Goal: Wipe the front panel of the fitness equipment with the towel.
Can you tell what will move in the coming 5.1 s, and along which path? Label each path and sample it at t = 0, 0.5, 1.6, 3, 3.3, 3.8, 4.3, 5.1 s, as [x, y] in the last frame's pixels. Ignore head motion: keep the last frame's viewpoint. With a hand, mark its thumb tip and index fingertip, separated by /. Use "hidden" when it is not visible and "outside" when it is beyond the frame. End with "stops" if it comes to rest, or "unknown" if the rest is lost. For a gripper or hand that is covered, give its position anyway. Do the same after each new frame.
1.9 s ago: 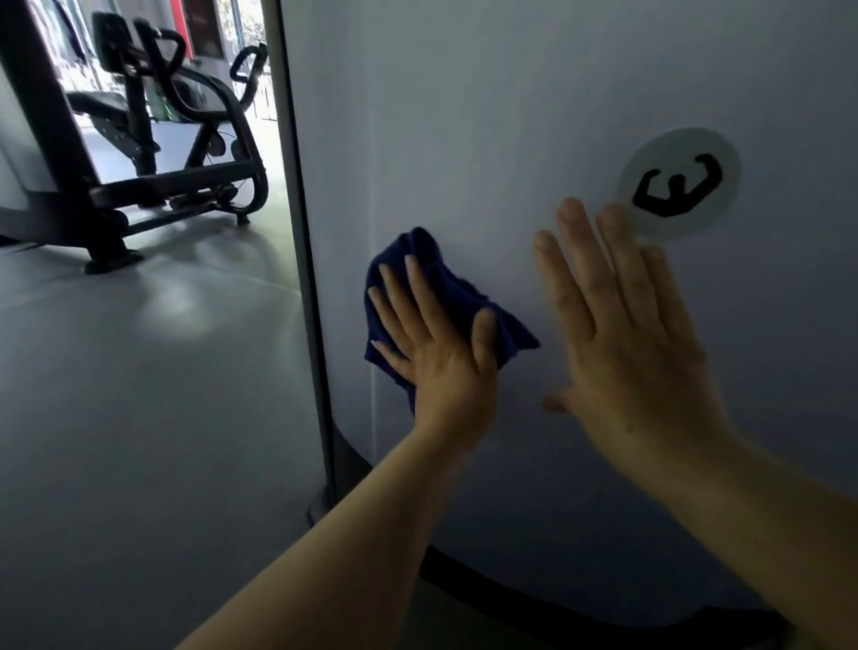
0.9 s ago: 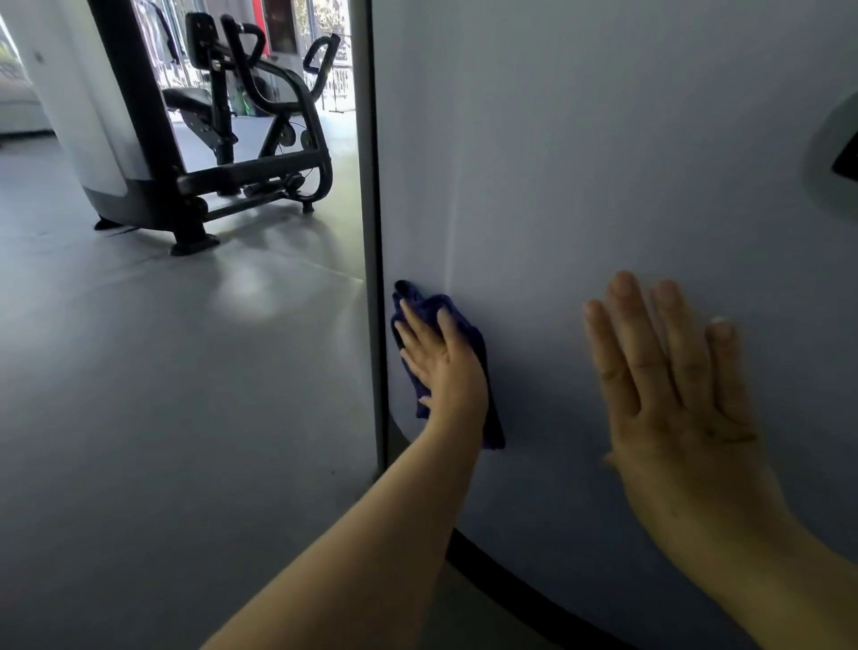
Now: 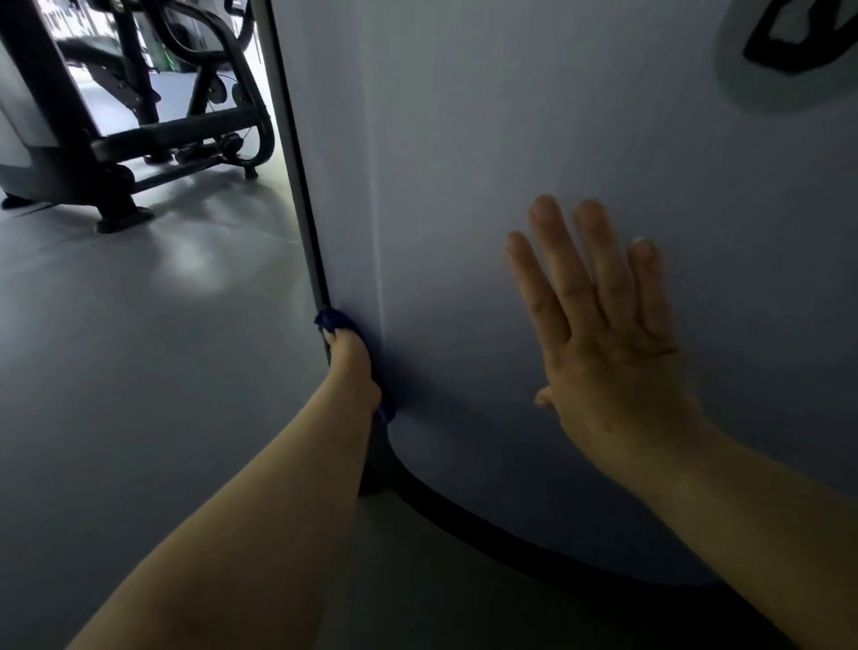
blue towel: [351, 342] [451, 307] [650, 363] [664, 488] [715, 490] [657, 519] [698, 515] [678, 558]
left hand: [404, 313]/[347, 318] [478, 277]/[408, 252] [715, 416]/[767, 349] [687, 522]/[779, 520] [732, 532]/[827, 536] [656, 535]/[747, 560] [706, 554]/[792, 571] [616, 535]/[659, 523]
right hand: [571, 356]/[538, 222] [629, 441]/[661, 306] [690, 473]/outside [724, 543]/outside [712, 561]/outside [808, 603]/outside [748, 606]/[750, 596] [728, 546]/[728, 547]

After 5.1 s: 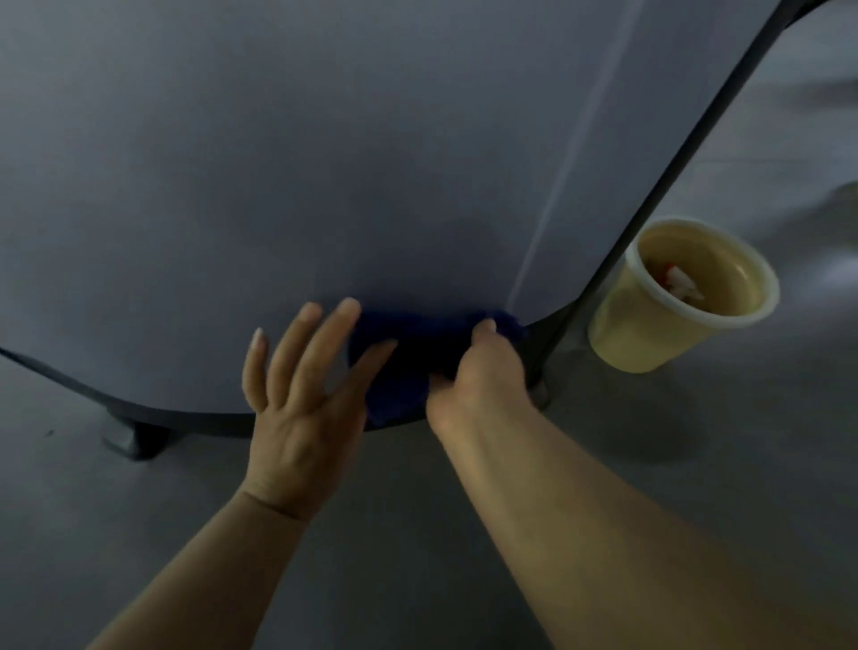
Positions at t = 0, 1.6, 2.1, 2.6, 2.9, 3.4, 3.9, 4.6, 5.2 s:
blue towel: [426, 355] hidden hidden [327, 356] [311, 319] [361, 356] [227, 343] [107, 348] [58, 334]

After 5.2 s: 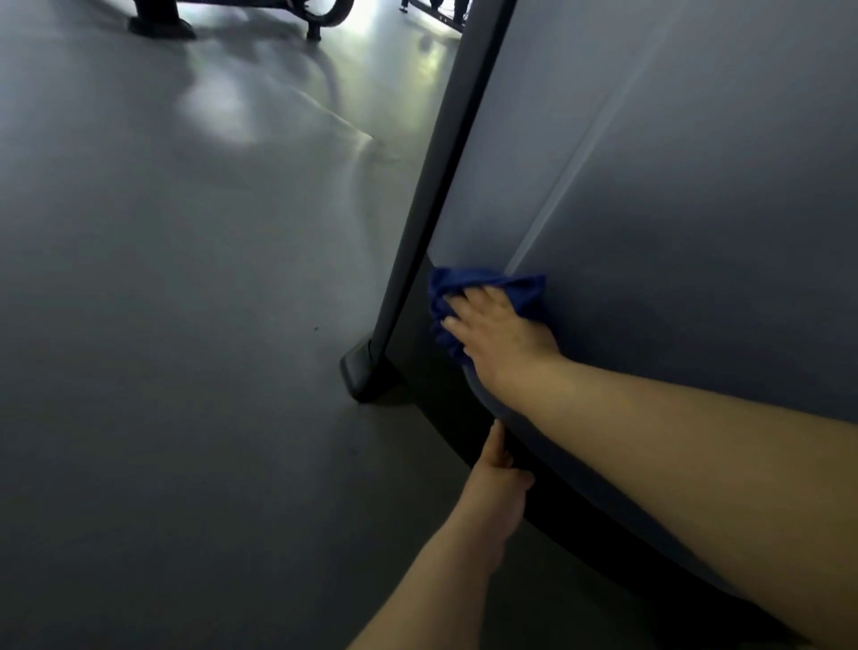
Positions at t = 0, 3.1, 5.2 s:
blue towel: [483, 302] [422, 393] [630, 575]
left hand: [522, 487]/[512, 415] [435, 391]/[441, 399] [703, 560]/[696, 535]
right hand: [483, 334]/[439, 301] [698, 506]/[643, 444] [687, 581]/[663, 572]

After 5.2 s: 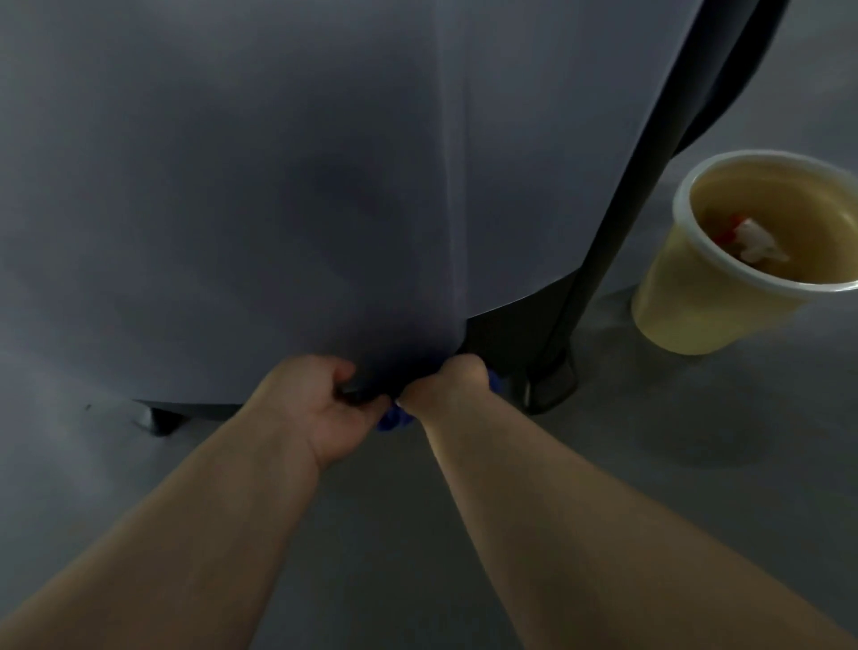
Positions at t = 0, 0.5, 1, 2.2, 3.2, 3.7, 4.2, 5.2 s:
blue towel: [422, 395] [421, 376] [482, 345] [553, 248] hidden hidden hidden hidden
left hand: [352, 382]/[366, 355] [361, 363]/[375, 340] [427, 306]/[321, 366] unknown
right hand: [458, 364]/[460, 364] [468, 356]/[456, 351] [527, 296]/[524, 300] [580, 188]/[639, 189] unknown

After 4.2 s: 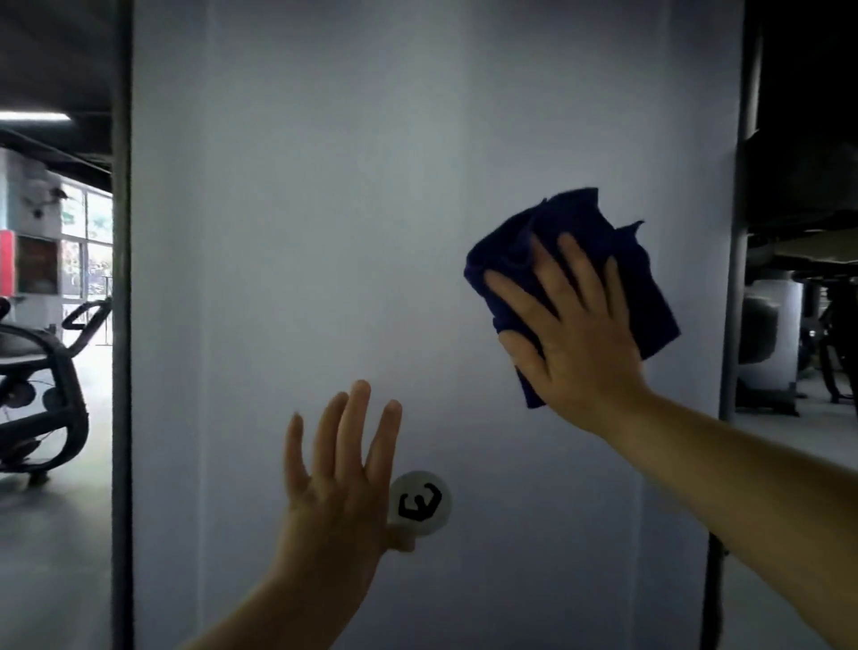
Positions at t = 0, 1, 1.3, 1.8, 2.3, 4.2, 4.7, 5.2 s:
blue towel: [570, 281] [450, 225] [401, 435] [360, 469] [282, 603] hidden [404, 469] [360, 111]
left hand: [404, 601]/[385, 420] [372, 408]/[274, 278] [356, 579]/[271, 453] [344, 612]/[217, 532] outside/[188, 648] outside [270, 492]/[321, 461] [275, 149]/[286, 128]
right hand: [506, 316]/[499, 258] [409, 270]/[384, 221] [383, 482]/[343, 447] [325, 515]/[299, 459] outside/[220, 645] unknown

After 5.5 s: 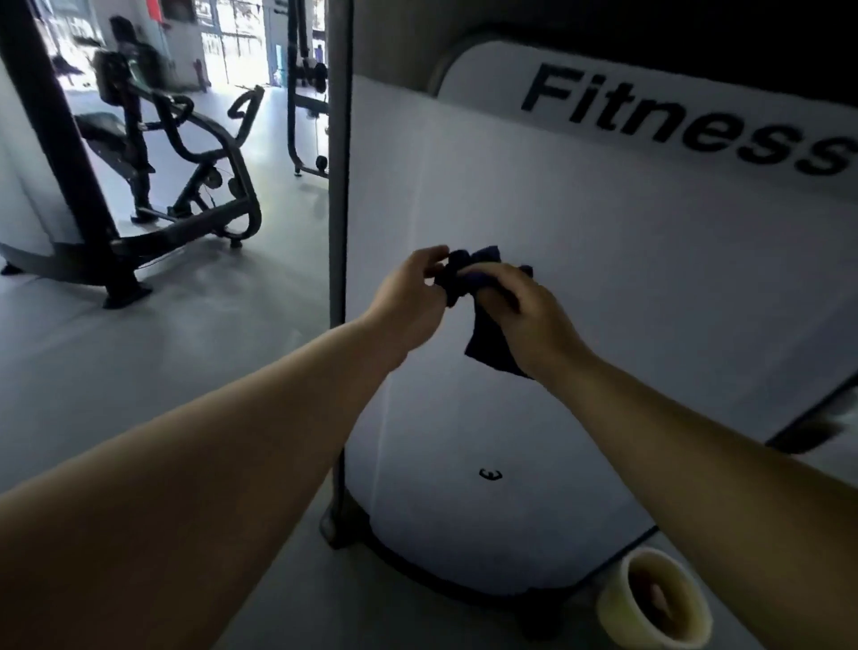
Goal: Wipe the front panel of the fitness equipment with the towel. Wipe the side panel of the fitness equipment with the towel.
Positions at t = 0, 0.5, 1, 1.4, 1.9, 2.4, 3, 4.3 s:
blue towel: [487, 306] [492, 446] [431, 440] [400, 557] [237, 578] [233, 394] [241, 299] [416, 95]
left hand: [444, 283]/[443, 244] [487, 378]/[476, 379] [447, 409]/[456, 404] [436, 526]/[425, 528] [278, 538]/[304, 551] [257, 390]/[277, 390] [240, 280]/[254, 299] [437, 89]/[438, 81]
right hand: [482, 282]/[459, 277] [492, 427]/[497, 414] [472, 451]/[463, 446] [429, 582]/[437, 583] [239, 628]/outside [235, 383]/[229, 395] [238, 297]/[251, 307] [389, 102]/[399, 93]

